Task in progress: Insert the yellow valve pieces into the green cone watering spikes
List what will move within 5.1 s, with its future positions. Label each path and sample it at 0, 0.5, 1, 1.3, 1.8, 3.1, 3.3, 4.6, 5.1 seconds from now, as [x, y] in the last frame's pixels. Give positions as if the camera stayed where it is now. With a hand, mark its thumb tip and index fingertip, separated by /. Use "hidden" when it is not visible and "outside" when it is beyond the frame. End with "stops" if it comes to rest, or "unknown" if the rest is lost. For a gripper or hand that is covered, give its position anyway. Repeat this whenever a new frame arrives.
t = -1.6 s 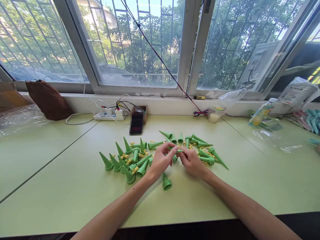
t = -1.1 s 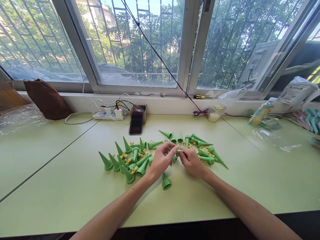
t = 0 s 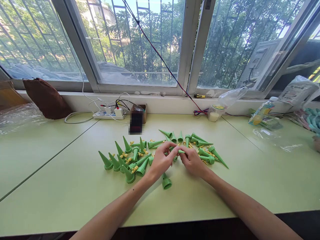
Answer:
green cone watering spike: [178, 151] [177, 150] [176, 153] [176, 155] [175, 155] [175, 157] [175, 157] [175, 159] [175, 160]
left hand: [180, 147]/[179, 149] [179, 145]/[176, 151] [179, 148]/[177, 150] [180, 152]/[179, 149] [180, 151]/[179, 150] [181, 152]/[181, 152] stops

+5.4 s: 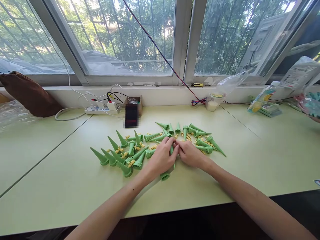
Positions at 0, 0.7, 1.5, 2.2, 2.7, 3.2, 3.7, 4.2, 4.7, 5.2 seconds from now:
green cone watering spike: [172, 152] [172, 148] [176, 145] [178, 144] [178, 145] [178, 146] [178, 147] [178, 147] [180, 152] [181, 152]
left hand: [177, 146]/[179, 146] [177, 143]/[177, 140] [178, 142]/[178, 137] [184, 151]/[179, 135] [185, 155]/[180, 135] [186, 157]/[181, 136] [186, 156]/[181, 137] [187, 157]/[181, 136] [188, 163]/[185, 134] [183, 155]/[184, 135]
right hand: [178, 148]/[175, 151] [177, 144]/[179, 150] [176, 136]/[181, 147] [177, 134]/[182, 145] [177, 134]/[182, 146] [177, 135]/[181, 147] [176, 136]/[180, 147] [176, 136]/[180, 149] [174, 137]/[176, 152] [174, 138]/[175, 152]

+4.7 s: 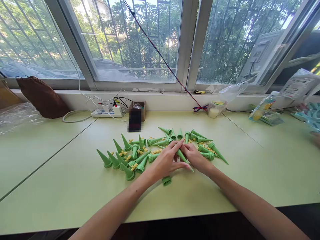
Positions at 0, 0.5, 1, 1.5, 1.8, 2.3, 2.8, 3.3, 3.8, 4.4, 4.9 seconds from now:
left hand: [191, 168]/[187, 140] [186, 160]/[187, 141] [184, 158]/[187, 141] [183, 157]/[187, 143] [184, 159]/[187, 145] [187, 161]/[188, 147] [185, 161]/[187, 149] [185, 162]/[186, 149] [188, 161]/[187, 148] [187, 159]/[187, 148] [185, 159]/[187, 148]
right hand: [177, 142]/[178, 156] [177, 142]/[178, 157] [177, 142]/[180, 155] [177, 143]/[179, 156] [175, 146]/[179, 158] [175, 149]/[179, 159] stops

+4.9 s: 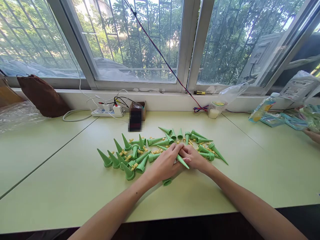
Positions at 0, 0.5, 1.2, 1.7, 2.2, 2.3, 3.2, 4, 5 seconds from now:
green cone watering spike: [181, 160] [182, 161] [182, 161] [182, 161] [184, 162] [184, 162] [180, 149] [175, 145] [177, 146]
left hand: [186, 159]/[187, 148] [188, 160]/[187, 150] [184, 161]/[187, 150] [185, 162]/[187, 150] [184, 164]/[187, 153] [184, 163]/[186, 154] [184, 152]/[186, 142] [179, 146]/[176, 152] [180, 149]/[176, 154]
right hand: [175, 150]/[182, 158] [175, 152]/[183, 158] [175, 152]/[182, 157] [175, 152]/[182, 158] [179, 157]/[187, 159] [179, 158]/[187, 159] [178, 147]/[183, 155] [180, 143]/[184, 153] [181, 141]/[188, 154]

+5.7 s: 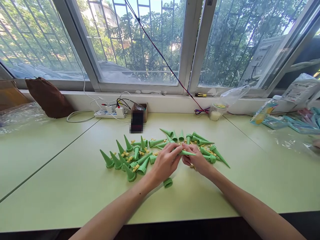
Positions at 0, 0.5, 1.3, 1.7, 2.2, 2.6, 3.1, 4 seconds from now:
green cone watering spike: [185, 153] [183, 153] [182, 152] [180, 151] [180, 152] [179, 153] [178, 158] [181, 151]
left hand: [181, 154]/[187, 150] [181, 155]/[186, 153] [181, 154]/[185, 152] [181, 154]/[184, 151] [180, 154]/[183, 151] [181, 155]/[183, 151] [181, 158]/[183, 157] [181, 153]/[185, 152]
right hand: [182, 143]/[187, 157] [181, 143]/[187, 157] [180, 144]/[186, 157] [181, 143]/[185, 158] [181, 144]/[185, 158] [181, 145]/[186, 159] [180, 150]/[185, 160] [182, 143]/[186, 158]

